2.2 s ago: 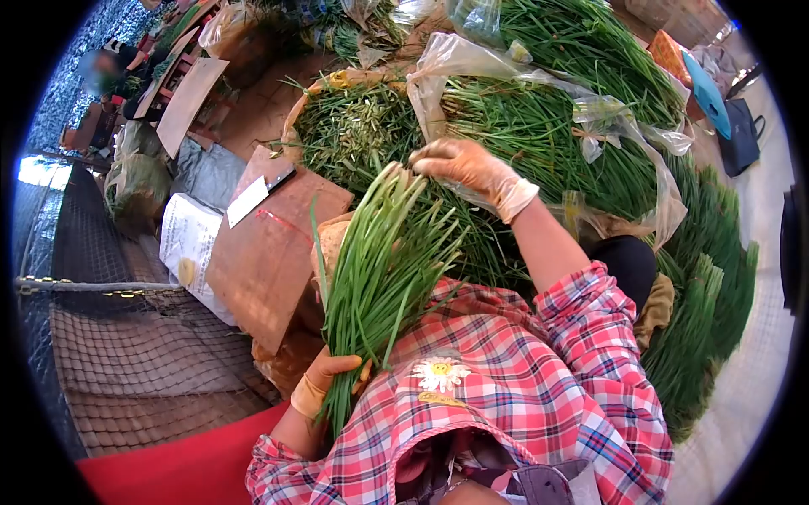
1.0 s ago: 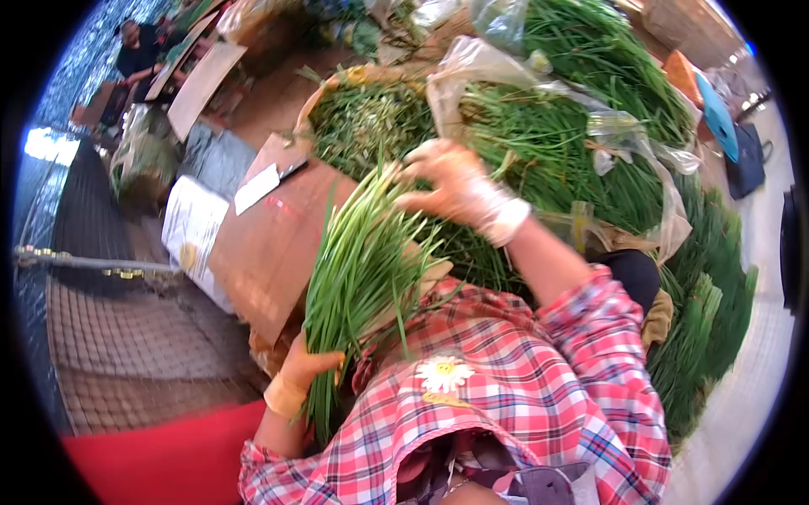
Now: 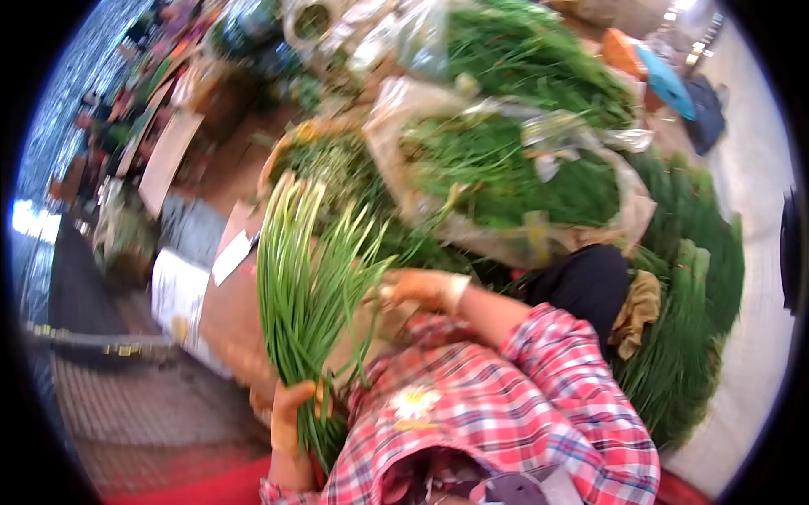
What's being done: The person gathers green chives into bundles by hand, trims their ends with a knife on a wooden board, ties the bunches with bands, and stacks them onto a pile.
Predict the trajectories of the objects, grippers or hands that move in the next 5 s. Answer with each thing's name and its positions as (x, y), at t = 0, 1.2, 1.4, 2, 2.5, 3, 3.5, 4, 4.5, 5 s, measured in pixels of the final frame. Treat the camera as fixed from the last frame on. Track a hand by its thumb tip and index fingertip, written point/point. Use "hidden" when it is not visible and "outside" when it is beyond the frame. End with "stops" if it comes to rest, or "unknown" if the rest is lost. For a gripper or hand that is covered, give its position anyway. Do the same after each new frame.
bunch of green chives: (303, 309) (394, 263) (384, 263) (335, 279) (315, 309) (324, 311) (347, 316) (345, 313) (353, 318) (354, 332)
left hand: (310, 387)/(315, 369) (425, 335)/(406, 291) (412, 333)/(402, 303) (323, 336)/(300, 305) (290, 349)/(281, 314) (293, 343)/(291, 314) (322, 367)/(312, 332) (355, 379)/(346, 345) (366, 385)/(360, 362) (355, 403)/(353, 378)
right hand: (378, 296)/(365, 289) (400, 269)/(375, 261) (401, 265)/(389, 254) (400, 237)/(389, 248) (365, 250)/(372, 228) (406, 266)/(407, 251) (445, 196)/(444, 199) (395, 211)/(382, 202) (374, 253)/(375, 220) (404, 199)/(409, 198)

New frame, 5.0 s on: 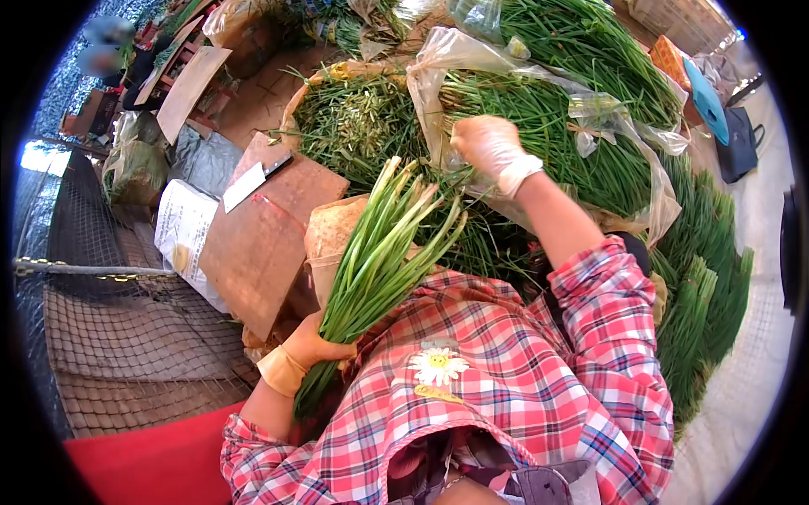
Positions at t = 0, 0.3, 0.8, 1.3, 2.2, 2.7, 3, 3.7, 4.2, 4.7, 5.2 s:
bunch of green chives: (369, 271) (377, 283) (356, 279) (352, 262) (325, 268) (376, 261) (396, 253) (444, 105) (397, 197) (419, 183) (438, 201)
left hand: (359, 348)/(359, 322) (356, 349)/(356, 322) (350, 351)/(358, 330) (364, 332)/(363, 315) (321, 334)/(338, 329) (371, 341)/(385, 313) (391, 342)/(402, 302) (284, 199)/(278, 172) (436, 250)/(434, 173) (444, 215)/(432, 170) (406, 185)/(438, 180)
right hand: (445, 141)/(449, 141) (408, 210)/(408, 197) (454, 154)/(454, 156) (371, 256)/(380, 261) (489, 129)/(474, 125) (450, 176)/(395, 157) (430, 169)/(391, 136) outside (347, 120)/(352, 83) (426, 115)/(430, 105) (450, 156)/(444, 136)

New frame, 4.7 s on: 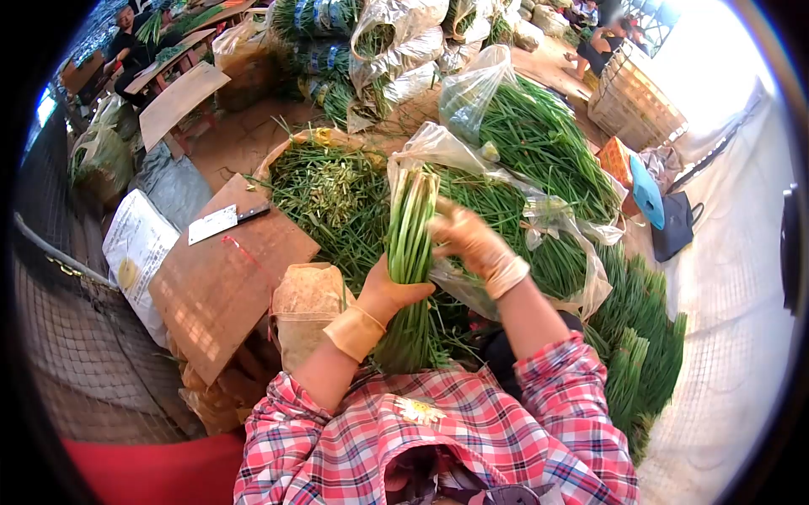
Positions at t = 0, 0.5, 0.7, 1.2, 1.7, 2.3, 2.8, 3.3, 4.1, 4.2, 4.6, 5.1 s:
bunch of green chives: (410, 259) (422, 276) (421, 270) (422, 274) (432, 275) (428, 279) (387, 267) (386, 245) (420, 250) (423, 249) (431, 256) (423, 255)
left hand: (429, 288)/(419, 250) (399, 259)/(420, 259) (437, 300)/(424, 257) (436, 308)/(431, 279) (449, 312)/(438, 277) (439, 315)/(432, 279) (405, 296)/(395, 266) (409, 267)/(390, 239) (441, 294)/(432, 259) (440, 295)/(432, 266) (440, 303)/(434, 274) (436, 300)/(429, 273)
right hand: (434, 206)/(428, 196) (438, 241)/(434, 224) (435, 239)/(435, 228) (450, 233)/(454, 201) (444, 219)/(465, 200) (495, 156)/(501, 166) (407, 234)/(403, 211) (426, 226)/(430, 171) (453, 200)/(461, 172) (470, 181)/(484, 160) (463, 189)/(466, 195) (456, 218)/(458, 207)

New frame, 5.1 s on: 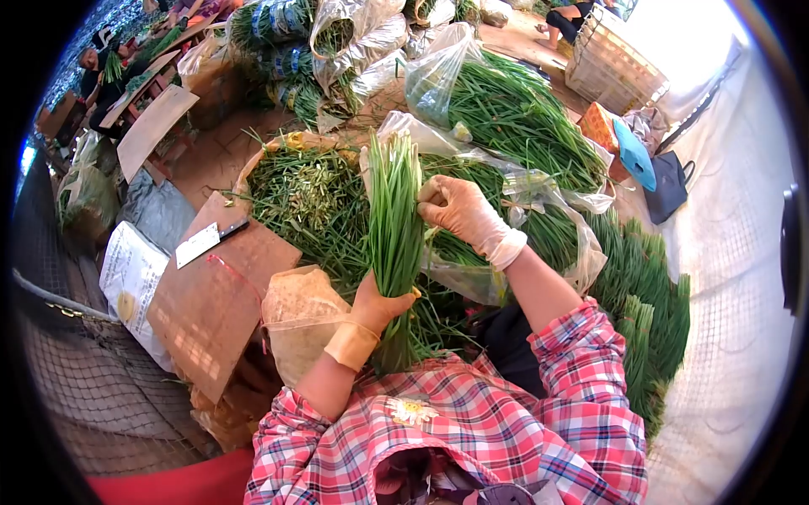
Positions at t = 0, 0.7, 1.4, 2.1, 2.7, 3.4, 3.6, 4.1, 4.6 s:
bunch of green chives: (396, 250) (416, 253) (423, 264) (445, 187) (433, 87) (145, 237) (113, 271) (230, 278) (222, 252)
left hand: (415, 295)/(405, 267) (410, 298)/(388, 247) (418, 335)/(439, 289) (294, 219)/(285, 195) (389, 137)/(360, 61) unknown
right hand: (422, 208)/(424, 197) (436, 168)/(447, 166) (493, 172)/(424, 147) (502, 34)/(499, 33) outside unknown

